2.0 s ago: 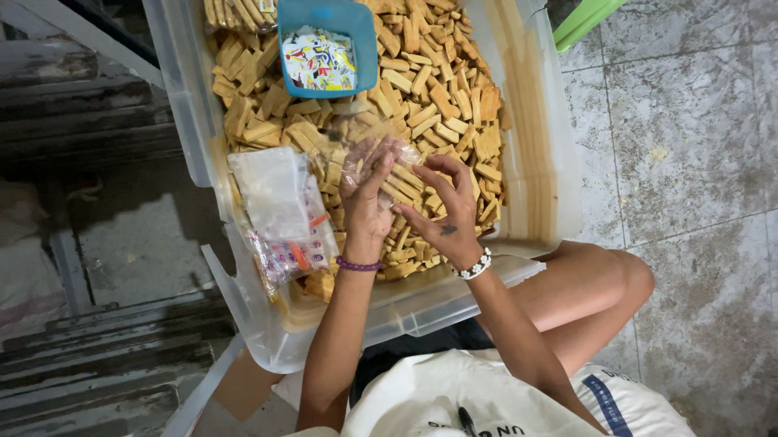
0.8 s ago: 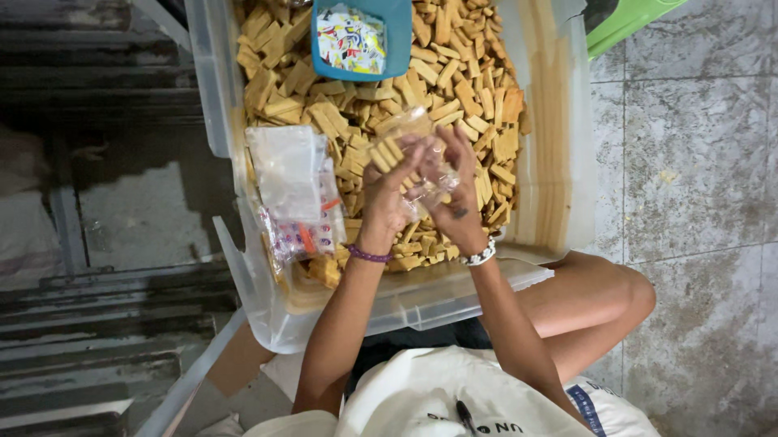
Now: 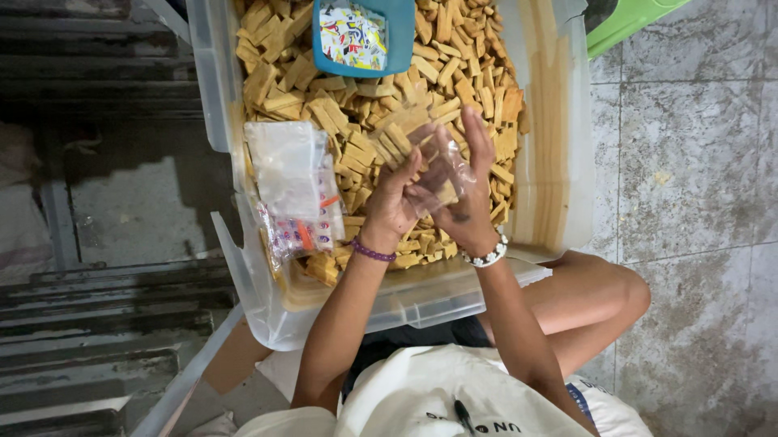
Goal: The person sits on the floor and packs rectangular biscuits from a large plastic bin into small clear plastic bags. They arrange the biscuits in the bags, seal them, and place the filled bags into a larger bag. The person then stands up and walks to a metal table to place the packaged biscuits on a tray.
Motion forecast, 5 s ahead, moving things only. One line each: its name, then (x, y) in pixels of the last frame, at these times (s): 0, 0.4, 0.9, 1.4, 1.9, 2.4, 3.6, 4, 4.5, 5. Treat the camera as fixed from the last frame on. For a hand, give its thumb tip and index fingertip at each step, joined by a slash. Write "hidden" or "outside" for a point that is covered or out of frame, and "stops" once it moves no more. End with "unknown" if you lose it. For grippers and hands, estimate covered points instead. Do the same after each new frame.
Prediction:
clear plastic bag of biscuits: (413, 152) (420, 160) (386, 144) (396, 151) (401, 154) (397, 147) (395, 147) (393, 141) (405, 153) (385, 150)
pair of rectangular biscuits: hidden hidden hidden hidden (458, 177) (479, 167) (396, 130) (391, 124) (398, 139) hidden
left hand: (417, 156)/(432, 132) (415, 155)/(421, 137) (373, 134)/(374, 116) (381, 137)/(385, 122) (385, 139)/(393, 122) (375, 136)/(380, 122) (381, 141)/(382, 130) (394, 144)/(383, 131) (374, 148)/(394, 123) (370, 133)/(372, 118)
right hand: (417, 190)/(440, 131) (442, 182)/(433, 161) (465, 168)/(451, 165) (455, 183)/(452, 173) (457, 191)/(456, 189) (492, 181)/(488, 158) (410, 178)/(412, 140) (421, 161)/(422, 131) (427, 168)/(424, 133) (445, 168)/(432, 151)

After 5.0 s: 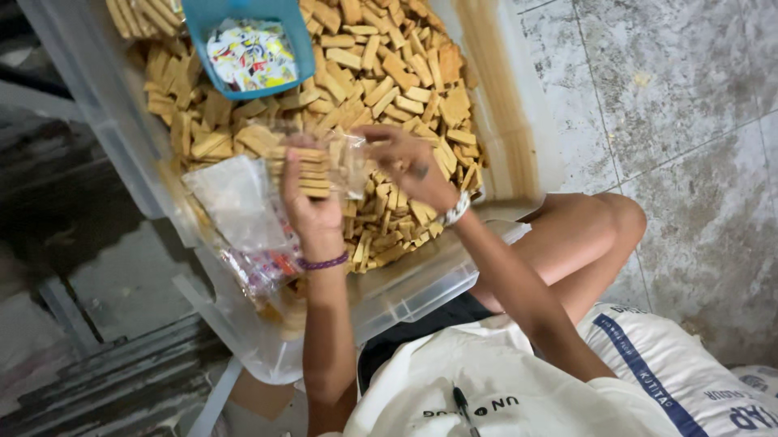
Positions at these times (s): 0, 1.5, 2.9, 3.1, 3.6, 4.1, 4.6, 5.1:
clear plastic bag of biscuits: (314, 168) (281, 174) (300, 170) (306, 170) (321, 165) (317, 166) (285, 171) (279, 171)
rectangular biscuit: hidden (383, 107) (314, 143) (307, 144) (310, 151) hidden hidden hidden
left hand: (291, 157)/(291, 139) (251, 168)/(247, 151) (273, 159)/(273, 144) (287, 160)/(286, 144) (292, 156)/(292, 137) (313, 160)/(315, 140) (259, 170)/(265, 160) (251, 172)/(253, 166)
right hand: (382, 164)/(361, 153) (388, 119)/(381, 104) (335, 153)/(337, 134) (331, 160)/(329, 141) (365, 154)/(372, 136) (351, 163)/(336, 147) (408, 112)/(400, 106) (346, 84)/(353, 78)

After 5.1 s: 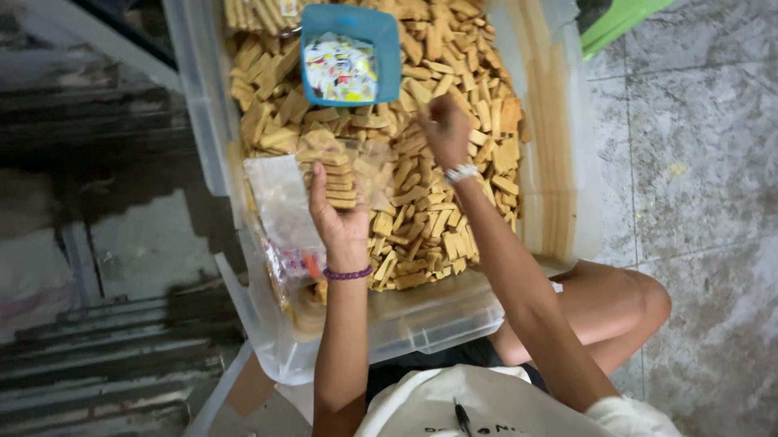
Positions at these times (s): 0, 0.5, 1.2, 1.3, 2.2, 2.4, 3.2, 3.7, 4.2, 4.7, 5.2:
clear plastic bag of biscuits: (340, 177) (361, 179) (367, 177) (368, 177) (371, 173) (372, 174) (380, 163) (379, 165) (376, 164) (319, 162) (320, 163)
rectangular biscuit: (421, 103) (387, 166) (365, 145) (367, 145) (368, 139) (369, 141) hidden hidden hidden hidden hidden
left hand: (316, 172)/(317, 166) (341, 168)/(344, 161) (361, 172)/(359, 157) (364, 173)/(358, 157) (359, 166)/(363, 156) (359, 169)/(360, 157) (373, 172)/(371, 162) (377, 174)/(370, 163) (371, 173)/(362, 160) (310, 171)/(309, 161) (313, 173)/(309, 162)
right hand: (417, 112)/(425, 108) (407, 181)/(414, 176) (407, 179)/(401, 166) (402, 188)/(403, 176) (394, 199)/(395, 189) (400, 200)/(392, 188) (430, 203)/(410, 181) (425, 199)/(408, 181) (422, 191)/(403, 179) (437, 173)/(418, 154) (448, 147)/(443, 136)

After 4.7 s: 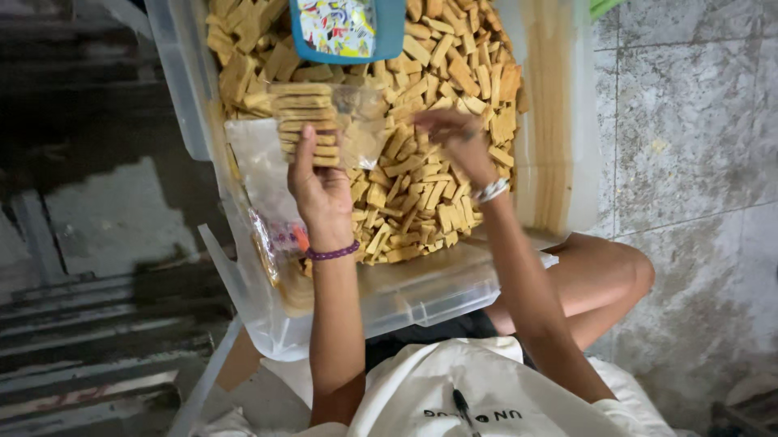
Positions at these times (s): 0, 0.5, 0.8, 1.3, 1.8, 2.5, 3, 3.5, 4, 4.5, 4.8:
clear plastic bag of biscuits: (314, 124) (314, 124) (323, 121) (352, 120) (371, 123) (428, 173) (434, 192) (444, 196) (452, 202) (454, 195) (380, 133)
rectangular biscuit: hidden (437, 112) (445, 109) (390, 142) (391, 149) hidden hidden hidden hidden hidden hidden
left hand: (304, 133)/(302, 122) (307, 135)/(301, 123) (316, 132)/(314, 120) (345, 134)/(339, 120) (383, 142)/(369, 119) (426, 187)/(426, 153) (433, 204)/(439, 169) (447, 229)/(455, 175) (450, 236)/(460, 181) (450, 230)/(459, 176) (380, 144)/(361, 124)
right hand: (437, 140)/(418, 118) (447, 113)/(442, 101) (460, 113)/(458, 103) (418, 148)/(411, 144) (427, 159)/(416, 150) (489, 189)/(478, 185) (490, 221)/(486, 206) (488, 222)/(493, 228) (478, 230)/(482, 180) (473, 222)/(476, 158) (471, 94)/(470, 91)

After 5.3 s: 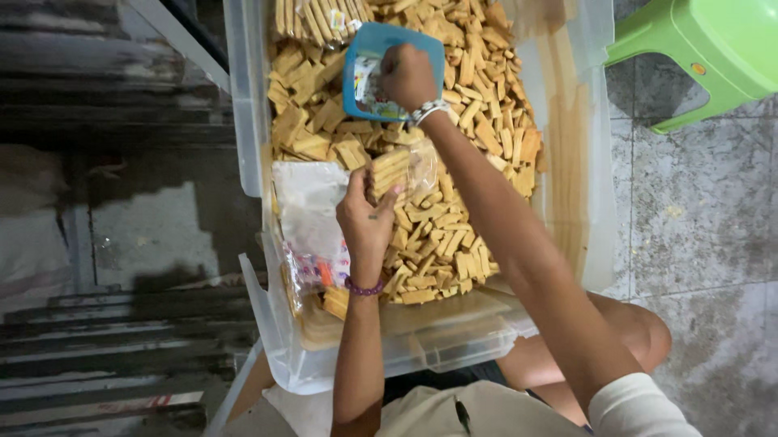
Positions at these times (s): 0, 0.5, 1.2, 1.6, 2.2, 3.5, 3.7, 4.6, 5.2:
clear plastic bag of biscuits: (396, 172) (393, 169) (380, 163) (394, 168) (428, 188) (439, 201) (429, 182) hidden hidden
small printed paper label: hidden (417, 63) (411, 75) (403, 136) hidden (437, 207) (432, 214) hidden hidden
empty clear plastic bag: hidden hidden hidden hidden (317, 215) (317, 215) (317, 215) (348, 209) (427, 251)
left hand: (398, 188)/(373, 170) (392, 181)/(374, 166) (377, 183)/(365, 155) (389, 190)/(379, 160) (418, 205)/(412, 173) (428, 208)/(418, 175) (430, 197)/(418, 160) (341, 197)/(339, 195) (389, 293)/(369, 270)
right hand: (379, 74)/(384, 69) (414, 69)/(423, 66) (415, 83)/(419, 82) (408, 144)/(410, 138) (454, 155)/(448, 146) (464, 185)/(462, 178) (444, 147)/(443, 143) (374, 188)/(370, 181) (453, 233)/(445, 225)

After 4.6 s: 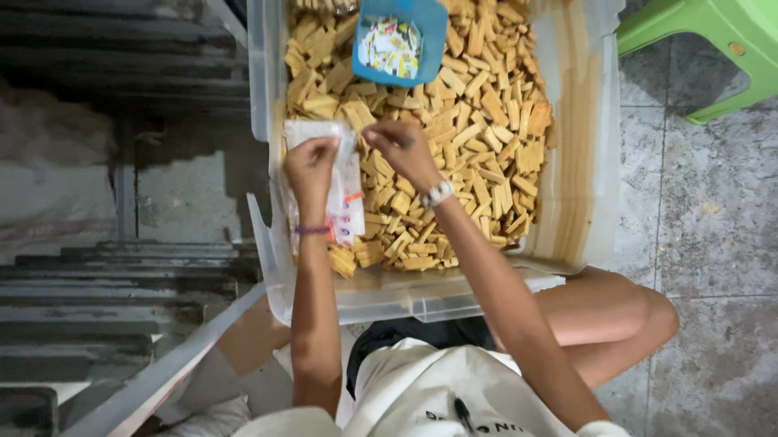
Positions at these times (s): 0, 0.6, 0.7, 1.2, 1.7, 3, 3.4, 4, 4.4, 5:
empty clear plastic bag: (340, 148) (403, 178) (411, 178) (421, 163) (468, 205) (518, 238) (500, 261) (448, 281) (447, 275) (438, 288)
left hand: (338, 142)/(336, 142) (368, 218)/(353, 199) (373, 260)/(358, 243) (416, 210)/(401, 174) (445, 179)/(440, 174) (493, 183)/(488, 181) (484, 208)/(482, 190) (425, 254)/(421, 245) (420, 263)/(418, 247) (416, 265)/(417, 251)
right hand: (366, 131)/(364, 126) (435, 171)/(427, 162) (440, 173)/(430, 162) (440, 172)/(432, 160) (469, 177)/(462, 165) (521, 194)/(518, 183) (515, 223)/(514, 212) (449, 244)/(441, 241) (438, 242)/(431, 240) (443, 249)/(426, 239)

